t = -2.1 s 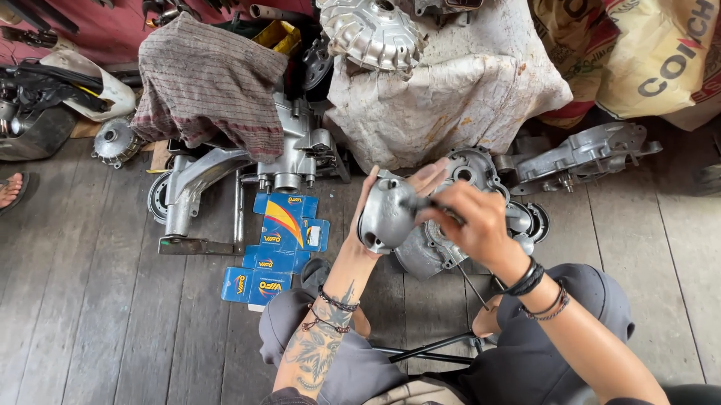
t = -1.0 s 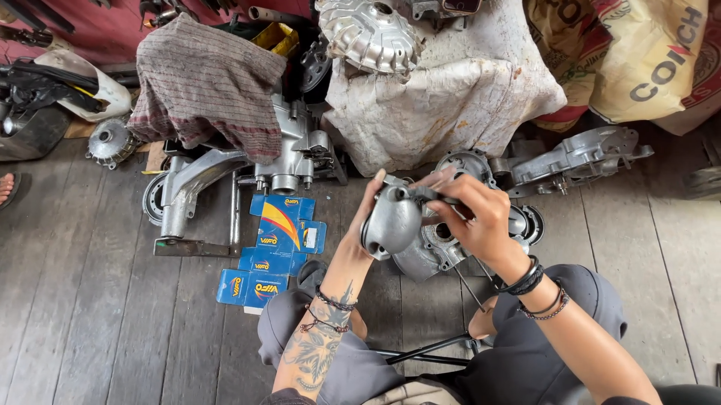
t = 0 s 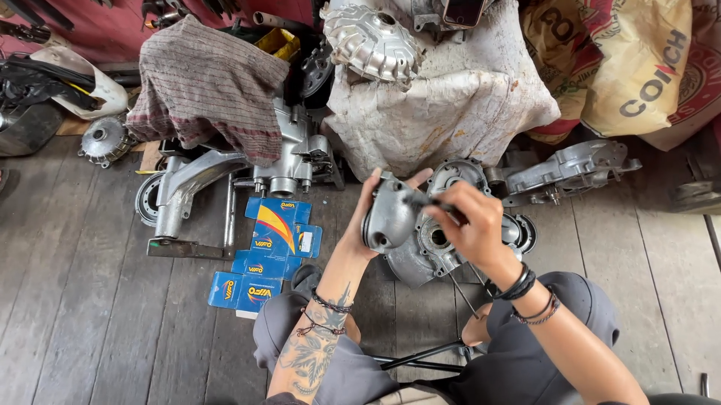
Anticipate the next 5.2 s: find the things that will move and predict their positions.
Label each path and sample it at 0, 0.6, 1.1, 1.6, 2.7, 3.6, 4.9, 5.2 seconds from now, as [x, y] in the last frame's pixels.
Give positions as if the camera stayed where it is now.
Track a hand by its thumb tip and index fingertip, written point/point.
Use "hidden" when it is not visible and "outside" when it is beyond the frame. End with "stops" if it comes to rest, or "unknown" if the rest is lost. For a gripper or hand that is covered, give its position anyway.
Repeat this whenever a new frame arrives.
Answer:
silver metal engine cover: [390, 214] [400, 217] [405, 222] [410, 209] [407, 208] [405, 207] [398, 199] [398, 196]
small black cleaning brush: [433, 202] [439, 195] [446, 203] [440, 221] [460, 205] [445, 218] stops
left hand: [374, 170]/[422, 174] [390, 174]/[419, 187] [390, 173]/[435, 183] [402, 171]/[432, 176] [408, 172]/[426, 165] [418, 170]/[417, 176] [387, 167]/[409, 176] [382, 165]/[411, 178]
right hand: [425, 205]/[436, 207] [430, 193]/[440, 196] [444, 205]/[446, 203] [441, 220]/[441, 215] [444, 204]/[453, 201] [428, 220]/[441, 214] [423, 228]/[440, 210] [418, 238]/[433, 213]

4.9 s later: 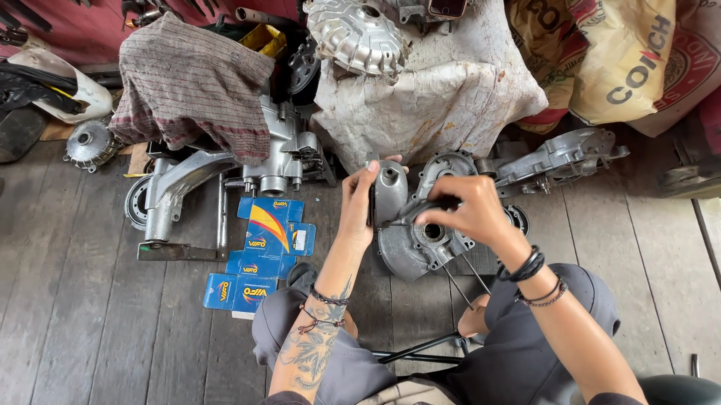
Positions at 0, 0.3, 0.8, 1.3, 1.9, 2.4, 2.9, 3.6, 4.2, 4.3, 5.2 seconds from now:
silver metal engine cover: [389, 192] [389, 190] [386, 190] [398, 190] [402, 196] [405, 196] [402, 193] [409, 191] [414, 217] stops
small black cleaning brush: [434, 204] [434, 209] [437, 198] [431, 210] [442, 207] [438, 213] [441, 209] [455, 184] [446, 192] [445, 192] [452, 185]
left hand: [377, 160]/[400, 169] [372, 159]/[401, 170] [367, 159]/[397, 173] [403, 175]/[412, 180] [412, 184]/[414, 179] [416, 184]/[417, 179] [410, 181]/[413, 176] [402, 175]/[421, 171] [414, 181]/[400, 218] [416, 183]/[399, 218] [402, 174]/[409, 218]
right hand: [415, 221]/[431, 202] [410, 232]/[425, 205] [417, 216]/[434, 192] [411, 235]/[429, 209] [419, 228]/[439, 206] [417, 235]/[437, 211] [420, 233]/[438, 206] [434, 194]/[449, 183] [422, 208]/[440, 190] [424, 205]/[442, 187] [432, 197]/[449, 178]

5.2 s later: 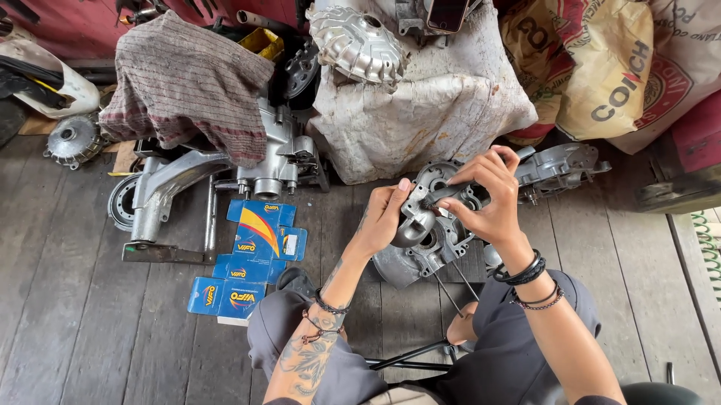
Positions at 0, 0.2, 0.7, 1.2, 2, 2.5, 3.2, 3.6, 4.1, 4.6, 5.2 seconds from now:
small black cleaning brush: [453, 191] [446, 200] [443, 189] [467, 165] [449, 175] [442, 185] [446, 178] [449, 174] [444, 184] [441, 191] [447, 176]
left hand: [404, 179]/[410, 223] [411, 183]/[406, 221] [401, 183]/[398, 222] [414, 184]/[404, 225] [402, 185]/[395, 218] stops
right hand: [434, 203]/[449, 185] [426, 215]/[439, 193] [417, 195]/[437, 183] [451, 157]/[449, 164] [426, 171]/[435, 176] [419, 188]/[430, 190] [421, 179]/[430, 182] [423, 175]/[435, 179] [420, 189]/[432, 187] [418, 197]/[429, 195] [424, 179]/[434, 180]

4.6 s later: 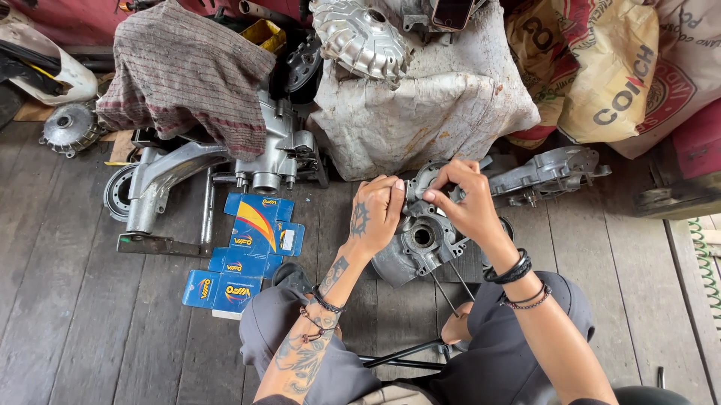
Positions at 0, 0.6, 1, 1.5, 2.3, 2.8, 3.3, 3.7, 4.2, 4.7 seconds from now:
silver metal engine cover: [413, 201] [417, 201] [412, 202] [416, 201] [405, 198] [399, 196] [395, 195] [393, 198] [395, 191] [426, 184]
small black cleaning brush: [444, 188] [451, 173] [444, 179] [450, 174] [440, 188] [441, 185] [430, 186] [451, 163] [426, 169] [465, 164]
left hand: [399, 178]/[394, 215] [403, 179]/[396, 218] [397, 179]/[390, 215] [403, 179]/[393, 216] [385, 174]/[392, 207] [379, 164]/[402, 171] [381, 163]/[396, 169] [367, 160]/[386, 167] [368, 156]/[377, 169] [398, 151]/[409, 155]
right hand: [421, 194]/[432, 192] [427, 176]/[437, 177] [419, 185]/[431, 184] [424, 175]/[439, 176] [419, 192]/[430, 192] [418, 193]/[423, 184] [403, 200]/[426, 180] [436, 189]/[429, 160] [413, 177]/[425, 179] [447, 163]/[450, 187]

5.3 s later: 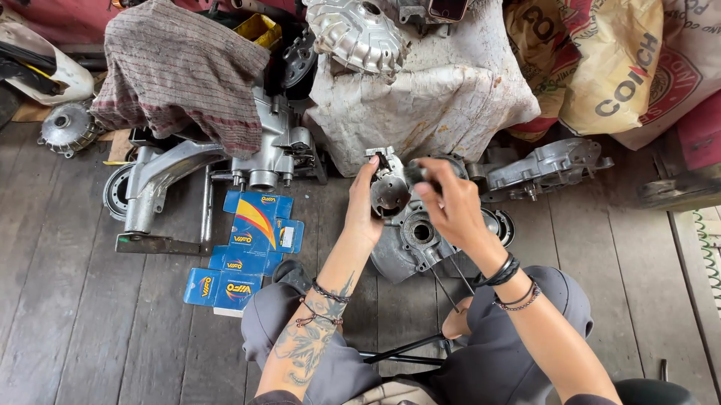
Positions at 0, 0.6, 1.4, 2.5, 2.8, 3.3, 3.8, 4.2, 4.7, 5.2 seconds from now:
silver metal engine cover: [388, 185] [384, 183] [381, 191] [367, 187] [370, 190] [369, 188] [371, 188] [377, 190] [379, 191] [386, 186]
small black cleaning brush: [421, 174] [402, 187] [395, 195] [410, 255] [407, 254] [402, 261] [406, 256] [423, 252] [417, 250] [398, 200]
left hand: [373, 160]/[383, 163] [371, 153]/[367, 159] [370, 164]/[368, 172] [354, 160]/[356, 168] [360, 161]/[359, 166] [356, 161]/[355, 166] [358, 158]/[358, 163] [366, 161]/[368, 170] [366, 160]/[370, 170] [382, 157]/[383, 167]
right hand: [419, 182]/[419, 161] [406, 193]/[411, 186] [399, 201]/[405, 195] [390, 213]/[397, 215] [396, 202]/[397, 209] [391, 212]/[393, 220] [398, 204]/[398, 212] [399, 192]/[402, 197] [393, 200]/[400, 205] [399, 202]/[406, 202]

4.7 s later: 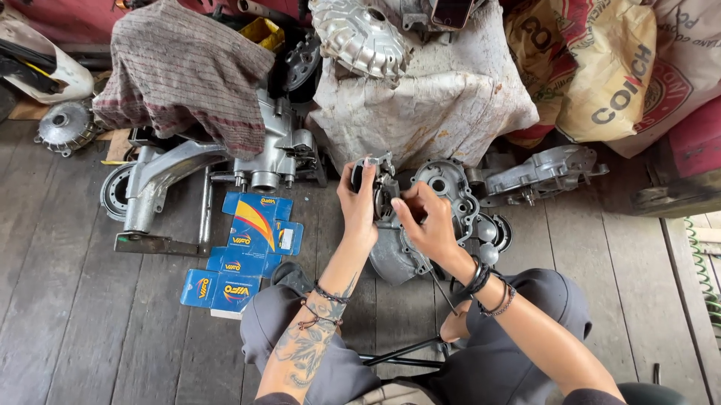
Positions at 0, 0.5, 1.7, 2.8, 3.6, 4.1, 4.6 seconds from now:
small black cleaning brush: [419, 247] [400, 198] [402, 223] [399, 214] [415, 186] [401, 213] [398, 198]
left hand: [369, 158]/[373, 168] [386, 155]/[386, 165] [362, 155]/[366, 164] [362, 150]/[364, 154] [371, 150]/[372, 162] [371, 152]/[375, 160] [364, 152]/[364, 159]
right hand: [396, 198]/[402, 203] [402, 200]/[409, 199] [385, 216]/[393, 214] [391, 207]/[399, 207] [409, 184]/[416, 185] [394, 210]/[403, 209] [397, 197]/[402, 196]

